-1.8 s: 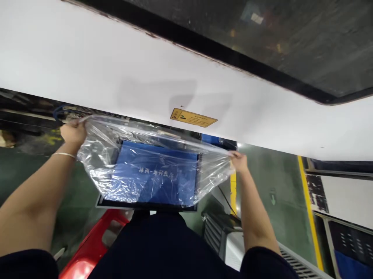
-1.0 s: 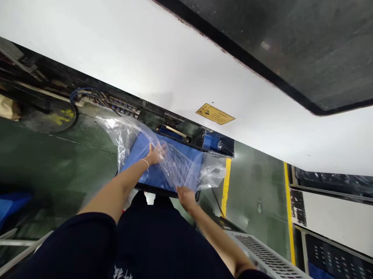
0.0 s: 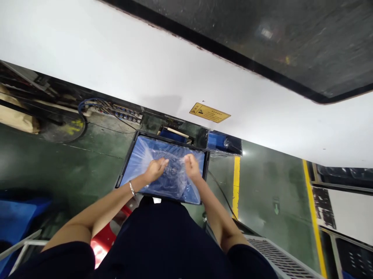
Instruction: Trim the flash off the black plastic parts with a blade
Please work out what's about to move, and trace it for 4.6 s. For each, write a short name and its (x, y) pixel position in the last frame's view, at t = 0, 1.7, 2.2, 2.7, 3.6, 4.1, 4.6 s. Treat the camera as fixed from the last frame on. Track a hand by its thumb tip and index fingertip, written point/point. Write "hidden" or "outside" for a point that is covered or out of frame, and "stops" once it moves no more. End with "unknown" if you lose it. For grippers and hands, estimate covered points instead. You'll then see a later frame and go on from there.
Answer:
clear plastic crate liner: (168, 168) (167, 163) (167, 162) (166, 161) (167, 161) (167, 164) (168, 165)
left hand: (167, 161)/(166, 165) (170, 164)/(173, 165) (172, 146)/(169, 151) (170, 145)/(168, 148) (169, 154)/(167, 156) (175, 150)/(174, 151) unknown
right hand: (184, 157)/(183, 161) (168, 156)/(172, 159) (169, 151)/(172, 153) (170, 162)/(173, 168) (168, 151)/(168, 156) (173, 152)/(173, 151) (172, 155)/(178, 157)

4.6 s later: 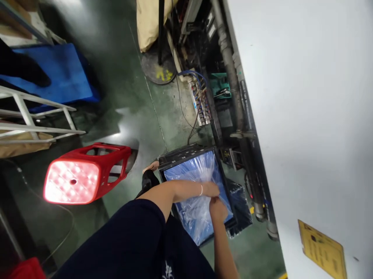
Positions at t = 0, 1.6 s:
clear plastic crate liner: (198, 195) (204, 185)
right hand: (213, 197)/(212, 201) (193, 222)/(191, 217)

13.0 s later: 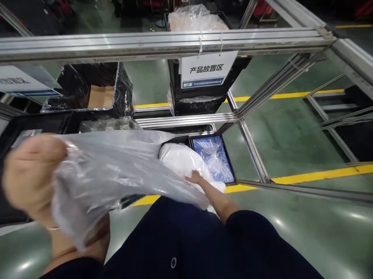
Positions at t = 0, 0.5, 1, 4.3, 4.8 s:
large clear plastic bag: hidden (138, 183) (139, 183) outside hidden
right hand: (186, 174)/(191, 168) (210, 190)/(213, 192) (162, 174)/(162, 177) unknown

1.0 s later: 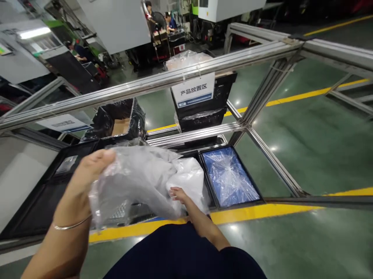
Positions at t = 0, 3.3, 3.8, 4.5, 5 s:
large clear plastic bag: (137, 182) outside outside outside outside
right hand: (169, 187)/(171, 191) outside outside unknown

